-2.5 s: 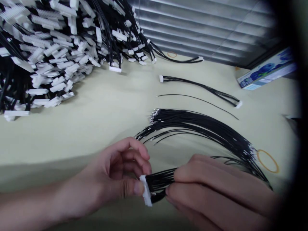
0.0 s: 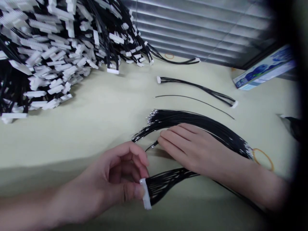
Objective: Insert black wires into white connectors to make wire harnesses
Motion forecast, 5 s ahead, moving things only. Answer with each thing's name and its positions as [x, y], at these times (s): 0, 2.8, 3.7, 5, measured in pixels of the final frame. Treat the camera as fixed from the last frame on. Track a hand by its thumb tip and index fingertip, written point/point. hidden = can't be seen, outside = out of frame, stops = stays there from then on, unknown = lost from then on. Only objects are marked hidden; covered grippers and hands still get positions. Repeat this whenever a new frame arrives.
white connector with black wires: [153, 190] [151, 187] [153, 191] [152, 182]
few loose black wires: hidden [183, 131] [161, 137] hidden
left hand: [147, 189]/[147, 168] [145, 185]/[145, 162] [148, 192]/[147, 170] [144, 183]/[145, 165]

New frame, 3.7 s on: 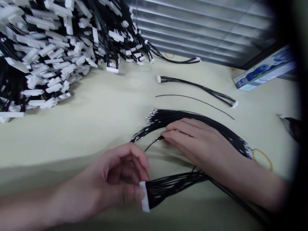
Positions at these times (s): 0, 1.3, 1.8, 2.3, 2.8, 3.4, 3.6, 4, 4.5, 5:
white connector with black wires: [152, 193] [152, 183] [151, 185] [151, 186] [152, 185] [152, 187] stops
few loose black wires: [161, 138] hidden [158, 184] [158, 185] [158, 184] [158, 183] [158, 184] [158, 186] hidden hidden
left hand: [147, 194]/[146, 171] [144, 184]/[144, 166] [145, 189]/[144, 171] [143, 190]/[144, 172] [142, 187]/[144, 171] [144, 189]/[144, 172] [144, 191]/[145, 173] [145, 190]/[145, 174] [143, 187]/[145, 171] [145, 186]/[145, 170]

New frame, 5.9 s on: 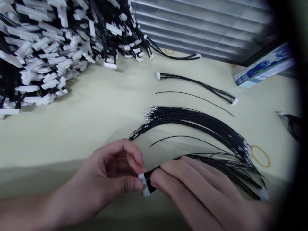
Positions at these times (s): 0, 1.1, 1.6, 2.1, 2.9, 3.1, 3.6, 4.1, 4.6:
white connector with black wires: [148, 182] [150, 182] [149, 180] [149, 180] [150, 171] [150, 170] [150, 171] stops
few loose black wires: hidden [201, 205] [207, 213] [203, 220] [161, 183] stops
left hand: [144, 183]/[140, 166] [143, 182]/[141, 156] [142, 180]/[140, 156] [144, 179]/[141, 155] [144, 171]/[140, 153] [144, 169]/[140, 153] [143, 171]/[140, 153] [142, 173]/[140, 152] [141, 175]/[139, 152]
right hand: [173, 184]/[158, 186] [167, 175]/[163, 179] [171, 178]/[163, 178] [172, 196]/[168, 185] [188, 171]/[169, 147] [175, 173]/[165, 146] [178, 195]/[161, 187] unknown

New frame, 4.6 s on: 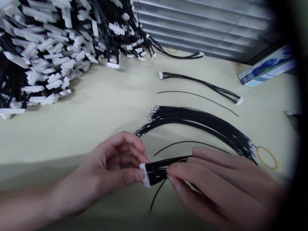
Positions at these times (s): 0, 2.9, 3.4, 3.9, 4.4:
few loose black wires: [163, 184] [167, 172] hidden hidden hidden
left hand: [143, 175]/[142, 152] [142, 168]/[141, 151] [142, 168]/[140, 150] [143, 168]/[141, 149] [142, 172]/[141, 149]
right hand: [176, 182]/[171, 175] [189, 196]/[176, 192] unknown

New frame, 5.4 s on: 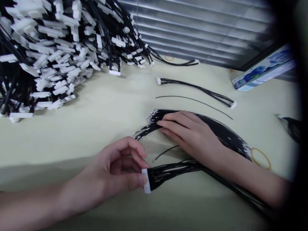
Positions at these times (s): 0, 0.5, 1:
single black wire: [161, 128] [186, 129] hidden
left hand: [146, 179]/[143, 159] [145, 173]/[141, 154] [142, 174]/[139, 152]
right hand: [168, 131]/[161, 125] [182, 135]/[178, 135] unknown

